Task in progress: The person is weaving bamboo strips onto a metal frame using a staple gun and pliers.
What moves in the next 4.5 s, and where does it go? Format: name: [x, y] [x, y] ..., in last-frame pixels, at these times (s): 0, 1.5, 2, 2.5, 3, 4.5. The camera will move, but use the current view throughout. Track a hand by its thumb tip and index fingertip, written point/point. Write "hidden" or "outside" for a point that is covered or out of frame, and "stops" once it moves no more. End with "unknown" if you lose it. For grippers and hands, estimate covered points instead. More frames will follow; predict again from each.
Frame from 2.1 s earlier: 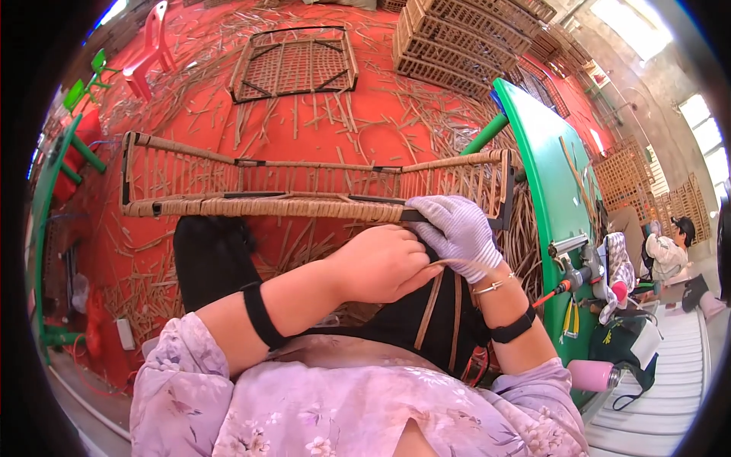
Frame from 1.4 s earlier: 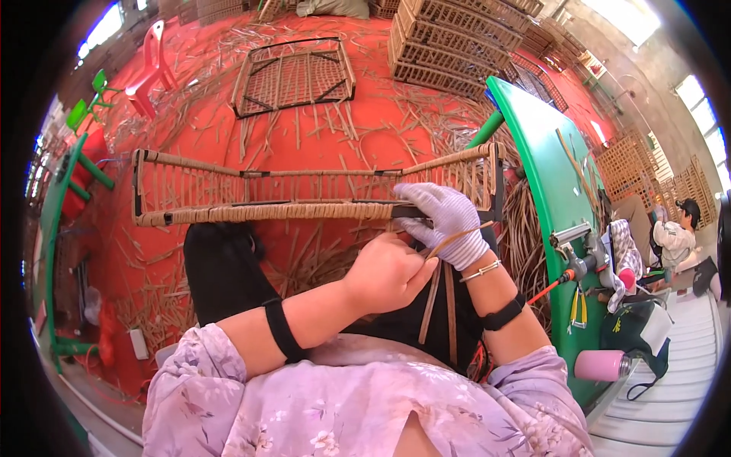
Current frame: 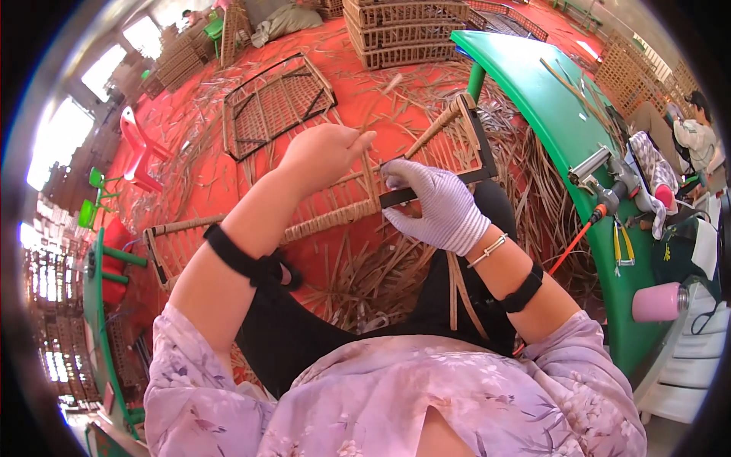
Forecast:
woven basket frame with loose strips: [326, 208] [340, 202] [351, 206] [341, 207] [342, 205] [337, 196]
left hand: [372, 138]/[358, 153] [396, 182]/[383, 187] [374, 180]/[368, 177] [387, 208]/[376, 192] [398, 178]/[380, 185] [383, 210]/[391, 186]
right hand: [395, 210]/[392, 170] [383, 204]/[380, 203] [390, 214]/[387, 223] [395, 244]/[396, 264] [405, 216]/[395, 225] [399, 208]/[393, 225]

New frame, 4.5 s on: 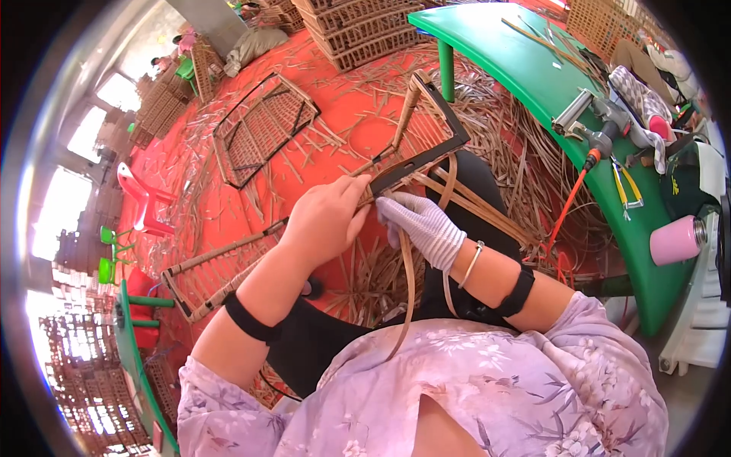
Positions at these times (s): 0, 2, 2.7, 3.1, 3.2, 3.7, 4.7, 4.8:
woven basket frame with loose strips: [320, 203] [316, 169] [307, 177] [323, 187] [325, 198] [304, 222] stops
grey pneumatic staple gun: [601, 123] [600, 127] [600, 102] [494, 90] [433, 130] [399, 199] stops
left hand: [366, 207]/[368, 181] [339, 106]/[333, 126] [344, 102]/[336, 126] [364, 127]/[357, 149] [373, 138]/[364, 158] [400, 159]/[386, 178] stops
right hand: [380, 200]/[380, 218] [616, 119]/[601, 129] [607, 89]/[609, 100] [548, 132]/[538, 108] [513, 173]/[518, 157] [482, 225]/[488, 202] [474, 219]/[477, 193] [476, 216]/[477, 192]

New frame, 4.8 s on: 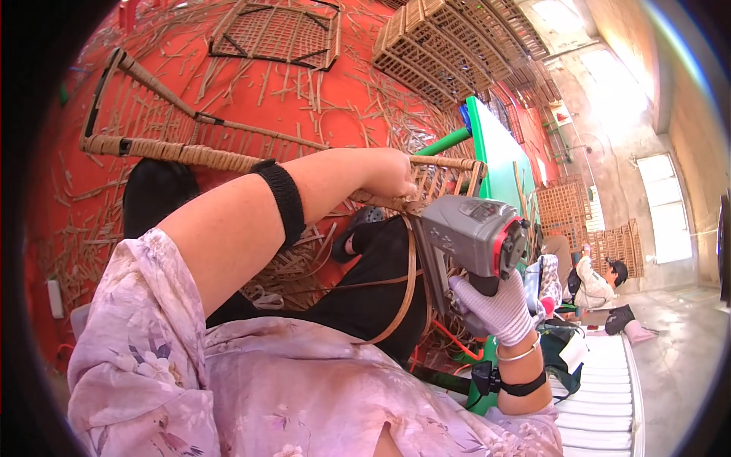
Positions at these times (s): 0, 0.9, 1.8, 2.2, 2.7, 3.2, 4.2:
woven basket frame with loose strips: [280, 153] [347, 179] [354, 181] [323, 166] [309, 157] [316, 160] [319, 165]
grey pneumatic staple gun: [466, 244] [515, 267] stops
yellow-handled pliers: [532, 320] [532, 320] [498, 317] [524, 307] [438, 229] [431, 225] [505, 318]
left hand: [418, 194]/[389, 193] [387, 181]/[356, 180] [415, 170]/[396, 174] [427, 185]/[412, 191] [426, 185]/[414, 192] [426, 186]/[412, 194] [367, 207]/[364, 188]
right hand: [453, 284]/[459, 268] [524, 260]/[516, 263] [484, 324]/[496, 334] [510, 310]/[520, 308] [449, 247]/[464, 225] [437, 244]/[453, 217] [494, 315]/[509, 323]

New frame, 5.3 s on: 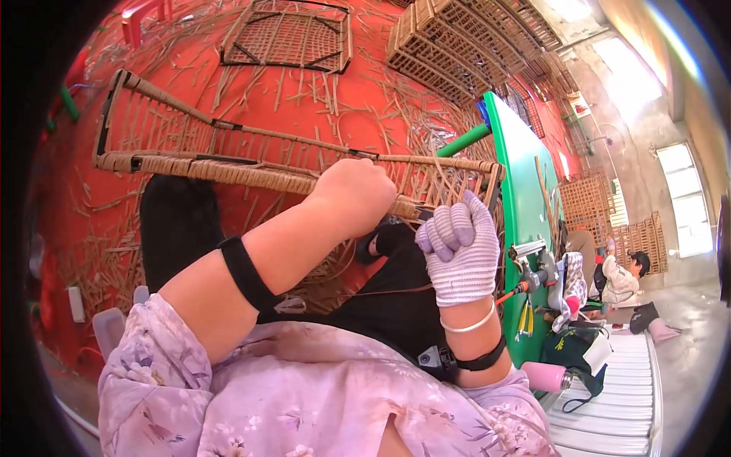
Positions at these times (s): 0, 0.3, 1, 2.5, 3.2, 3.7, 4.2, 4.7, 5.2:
woven basket frame with loose strips: [297, 166] [294, 166] [312, 168] [359, 181] [341, 169] [332, 168] [348, 171] [363, 171] [359, 168]
left hand: [372, 215]/[368, 200] [374, 216]/[371, 200] [379, 222]/[368, 205] [398, 212]/[400, 191] [406, 210]/[406, 196] [404, 202]/[400, 196] [403, 209]/[404, 195] [407, 213]/[406, 192] [405, 215]/[403, 203]
right hand: [474, 192]/[473, 239] [487, 189]/[489, 245] [447, 113]/[454, 145] [406, 239]/[407, 219] [414, 233]/[404, 260] [439, 163]/[456, 184] [388, 168]/[401, 171] [375, 187]/[387, 181] [409, 231]/[401, 222]

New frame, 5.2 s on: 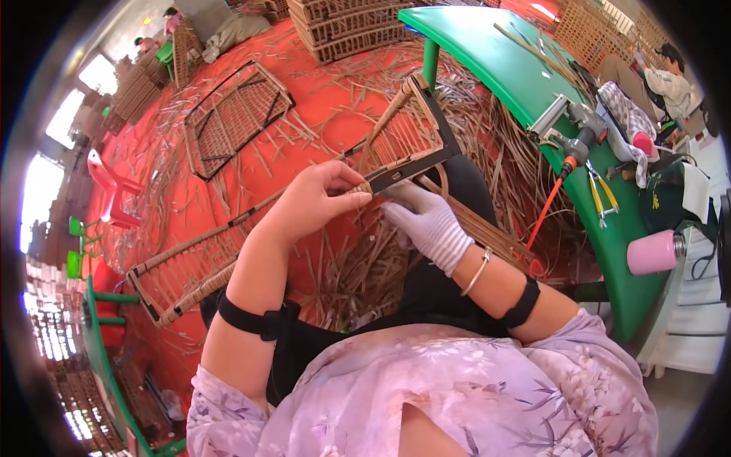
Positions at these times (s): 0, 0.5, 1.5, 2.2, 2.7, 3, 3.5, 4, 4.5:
woven basket frame with loose strips: [297, 200] [302, 200] [282, 215] [292, 205] [300, 205] [300, 203] [311, 192] [309, 198] [299, 198]
left hand: [366, 199]/[362, 188] [363, 199]/[357, 188] [369, 201]/[361, 184] [373, 201]/[361, 179] [377, 188]/[371, 172] [371, 193]/[367, 186] [367, 192]/[365, 180] [367, 199]/[364, 176] [366, 199]/[365, 175]
right hand: [384, 208]/[380, 202] [371, 200]/[371, 218] [379, 184]/[410, 189] [358, 179]/[378, 170] [362, 133]/[368, 130] [392, 204]/[390, 199] [367, 197]/[366, 202] [382, 191]/[385, 213] [390, 183]/[393, 199]

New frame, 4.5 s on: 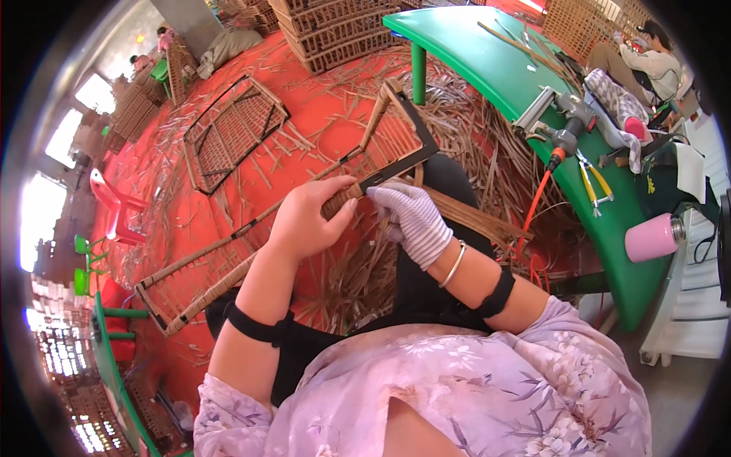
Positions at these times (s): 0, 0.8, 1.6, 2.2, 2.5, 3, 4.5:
woven basket frame with loose strips: [291, 208] [301, 189] [304, 182] [292, 187] [296, 187] [300, 186] [299, 182]
grey pneumatic staple gun: [563, 123] [563, 123] [563, 123] [559, 131] [540, 131] [366, 194] [351, 191]
left hand: [354, 205]/[353, 183] [341, 130]/[312, 151] [330, 115]/[305, 146] [342, 107]/[321, 142] [348, 102]/[327, 139] [344, 101]/[328, 134] [341, 97]/[324, 130]
right hand: [376, 188]/[379, 204] [463, 132]/[448, 137] [593, 122]/[585, 135] [573, 117]/[565, 122] [561, 124]/[558, 127] [451, 197]/[441, 151] [420, 195]/[404, 162]

